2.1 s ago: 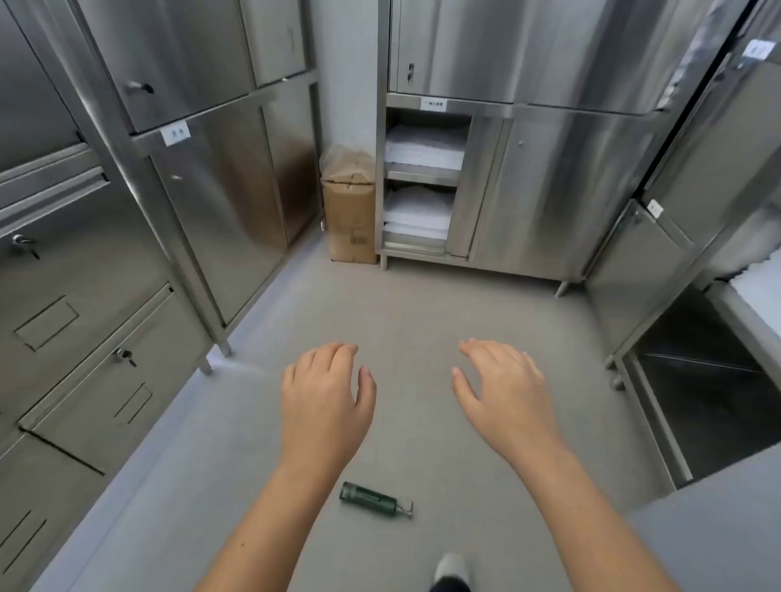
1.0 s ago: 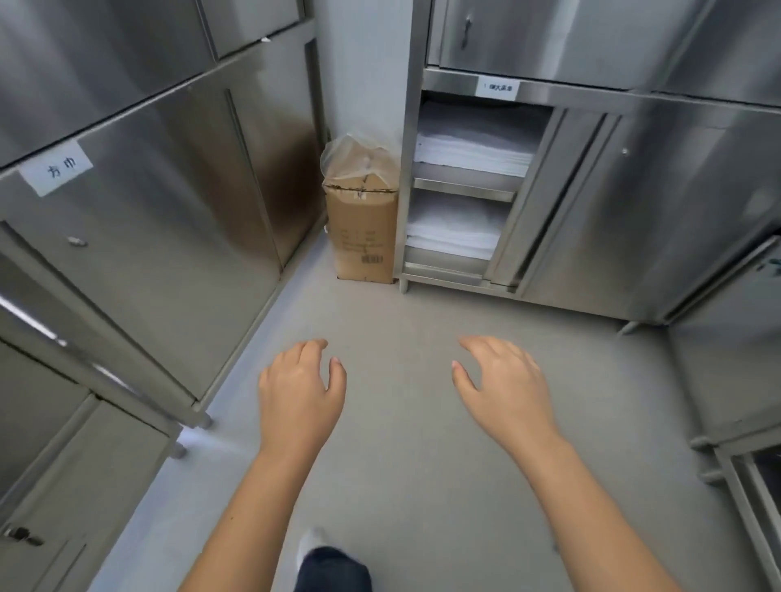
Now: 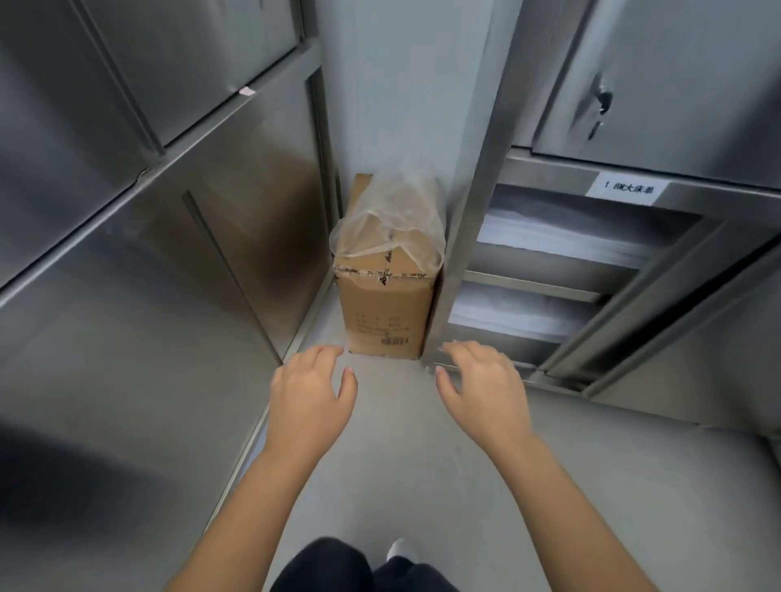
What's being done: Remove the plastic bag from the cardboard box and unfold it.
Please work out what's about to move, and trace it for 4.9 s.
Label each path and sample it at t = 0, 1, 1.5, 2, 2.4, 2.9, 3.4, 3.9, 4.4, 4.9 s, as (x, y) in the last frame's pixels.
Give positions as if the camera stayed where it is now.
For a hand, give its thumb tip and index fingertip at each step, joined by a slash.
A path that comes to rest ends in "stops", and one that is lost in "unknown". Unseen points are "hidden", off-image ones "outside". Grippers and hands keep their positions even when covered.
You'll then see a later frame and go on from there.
clear plastic bag: (390, 220) (390, 220) (390, 220) (405, 216) (397, 206) (384, 225) (373, 251) (403, 307) (483, 454) outside
left hand: (345, 368)/(339, 351) (331, 199)/(333, 196) (351, 217)/(350, 208) (356, 221)/(358, 217) (365, 177)/(364, 180) (370, 118)/(375, 122) (372, 121)/(374, 128) (425, 193)/(416, 200) (588, 373)/(564, 375) outside
right hand: (444, 370)/(446, 355) (382, 202)/(388, 203) (388, 230)/(395, 218) (397, 233)/(403, 222) (391, 202)/(404, 194) (406, 204)/(422, 193) (420, 226)/(414, 215) (474, 282)/(466, 275) (618, 565)/(614, 553) outside

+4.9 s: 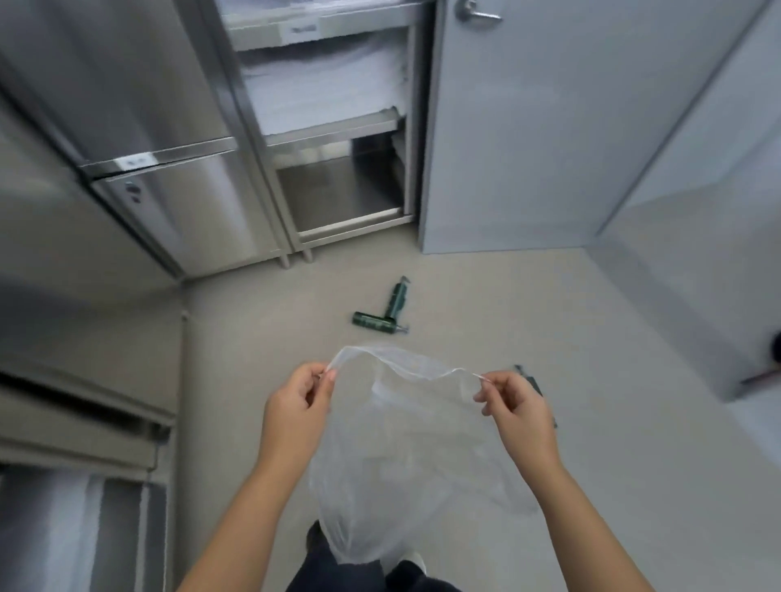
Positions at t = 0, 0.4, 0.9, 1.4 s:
clear plastic bag: (403, 452) (465, 359) (486, 261) (507, 234)
left hand: (332, 371)/(338, 381) (428, 272)/(435, 275) (458, 204)/(462, 205) (485, 182)/(490, 179)
right hand: (484, 383)/(480, 386) (540, 313)/(534, 311) (551, 225)/(546, 222) (555, 201)/(552, 200)

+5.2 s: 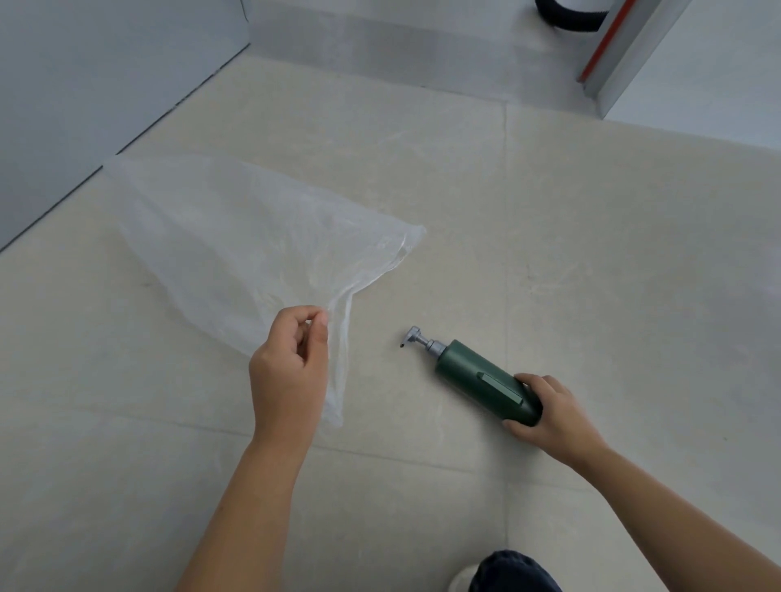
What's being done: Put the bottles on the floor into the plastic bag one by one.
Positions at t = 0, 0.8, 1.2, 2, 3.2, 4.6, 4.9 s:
clear plastic bag: (262, 256) (250, 253) (244, 279) (241, 328) (305, 303) hidden hidden
green pump bottle: (482, 380) (333, 343) (256, 333) (249, 378) (265, 395) hidden hidden
left hand: (320, 314)/(327, 320) (245, 306)/(253, 314) (181, 307)/(187, 313) (142, 340)/(154, 344) (223, 327)/(234, 335) unknown
right hand: (505, 421)/(511, 379) (347, 367)/(358, 326) (246, 342)/(270, 311) (268, 359)/(276, 337) (423, 331)/(421, 332) unknown

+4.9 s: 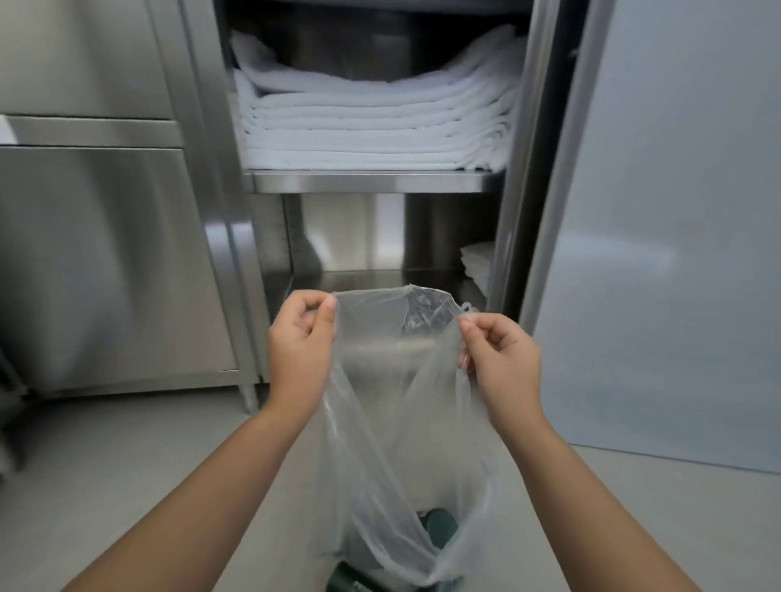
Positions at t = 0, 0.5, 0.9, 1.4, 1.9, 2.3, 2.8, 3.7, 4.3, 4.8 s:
clear plastic bag: (403, 433) (224, 376) (245, 413) (291, 443) (309, 461) (305, 475) (302, 482) (300, 482) (286, 467) (259, 477)
green pump bottle: (417, 533) (241, 447) (248, 477) (230, 489) (242, 499) stops
green pump bottle: (354, 581) (354, 581) (354, 581) (354, 581) (354, 581) (354, 581) outside outside (311, 546) (251, 546)
left hand: (327, 295)/(337, 305) (160, 296)/(161, 303) (198, 370)/(200, 376) (296, 440)/(300, 446) (320, 479)/(324, 486) (306, 495)/(310, 502) (297, 501)/(300, 506) (296, 499)/(300, 505) (252, 473)/(255, 479) (198, 493)/(205, 497)
right hand: (462, 320)/(456, 327) (289, 308)/(282, 313) (300, 373)/(296, 376) (369, 448)/(367, 446) (409, 551)/(411, 540) outside/(388, 572) outside/(373, 591) outside (304, 555)/(310, 511) (229, 538)/(244, 501)

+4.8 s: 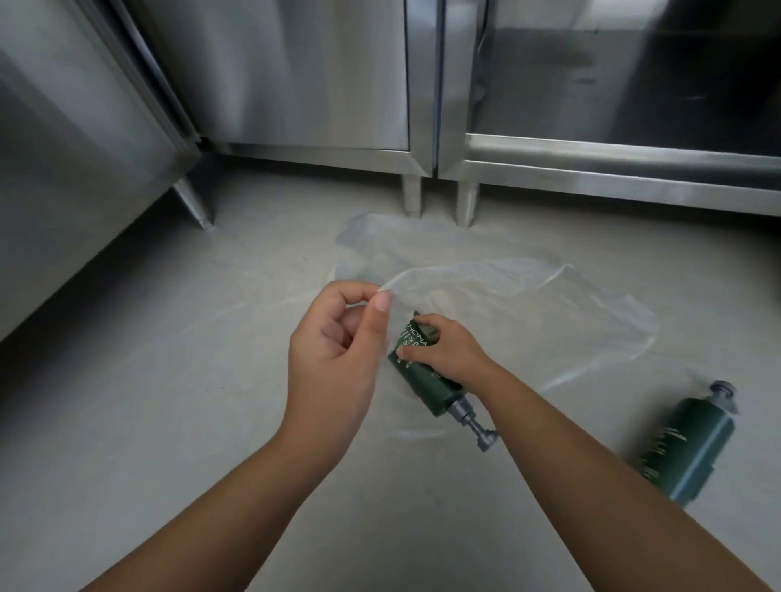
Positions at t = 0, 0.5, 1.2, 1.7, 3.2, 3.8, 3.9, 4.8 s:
clear plastic bag: (488, 299) (456, 319) (477, 347) (462, 350) (480, 363) (517, 369) (521, 369) (510, 375)
green pump bottle: (425, 370) (398, 378) (437, 394) stops
green pump bottle: (686, 450) (686, 450) (686, 450) (686, 450) (686, 450) (686, 450) (686, 450) (657, 459)
left hand: (386, 294)/(393, 302) (366, 295)/(375, 306) (425, 298)/(434, 312) (410, 316)/(421, 332) (465, 341)/(472, 356) (518, 348)/(529, 364) (521, 351)/(531, 368) (503, 357)/(513, 372)
right hand: (396, 349)/(411, 312) (389, 343)/(397, 325) (446, 447)/(446, 417) (434, 445)/(440, 425) (480, 448)/(477, 433) (671, 469)/(692, 457) (678, 469)/(712, 459) (623, 482)/(681, 452)

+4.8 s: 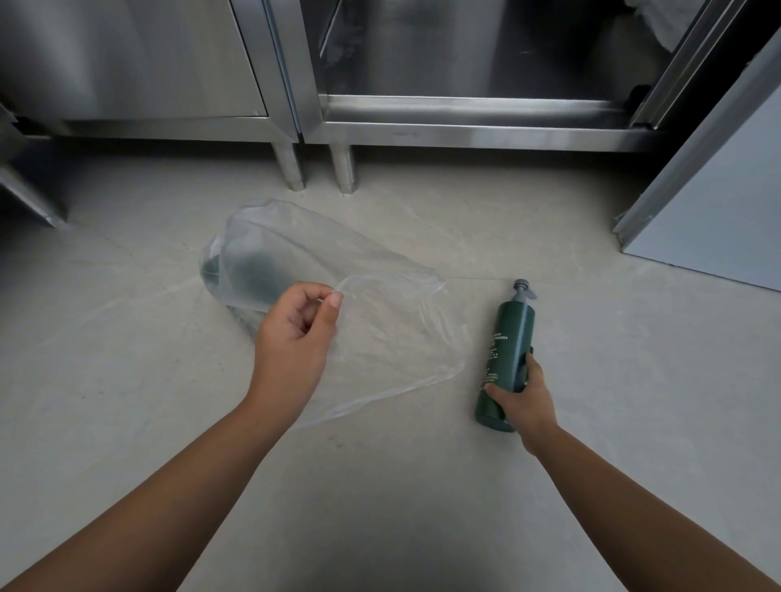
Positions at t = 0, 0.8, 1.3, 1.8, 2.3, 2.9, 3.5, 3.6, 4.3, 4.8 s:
clear plastic bag: (342, 305) (347, 308) (315, 307) (302, 307) (303, 309) (316, 295) (301, 284) (293, 280) (262, 288) (302, 301)
green pump bottle: (506, 363) (489, 329) (426, 320) (432, 360) (450, 397) (397, 383) (321, 333) (308, 327) (280, 316) (302, 336)
left hand: (335, 291)/(342, 302) (338, 275)/(345, 285) (321, 263)/(327, 271) (300, 257)/(307, 266) (283, 250)/(288, 261) (285, 250)/(294, 260) (255, 238)/(265, 246) (237, 235)/(248, 241) (220, 221)/(230, 225) (276, 229)/(285, 232)
right hand: (485, 387)/(528, 355) (474, 368)/(510, 318) (441, 378)/(448, 297) (469, 418)/(447, 339) (505, 444)/(453, 372) (431, 418)/(406, 358) (322, 354)/(336, 314) (309, 344)/(324, 319) (277, 328)/(281, 295) (361, 391)/(356, 366)

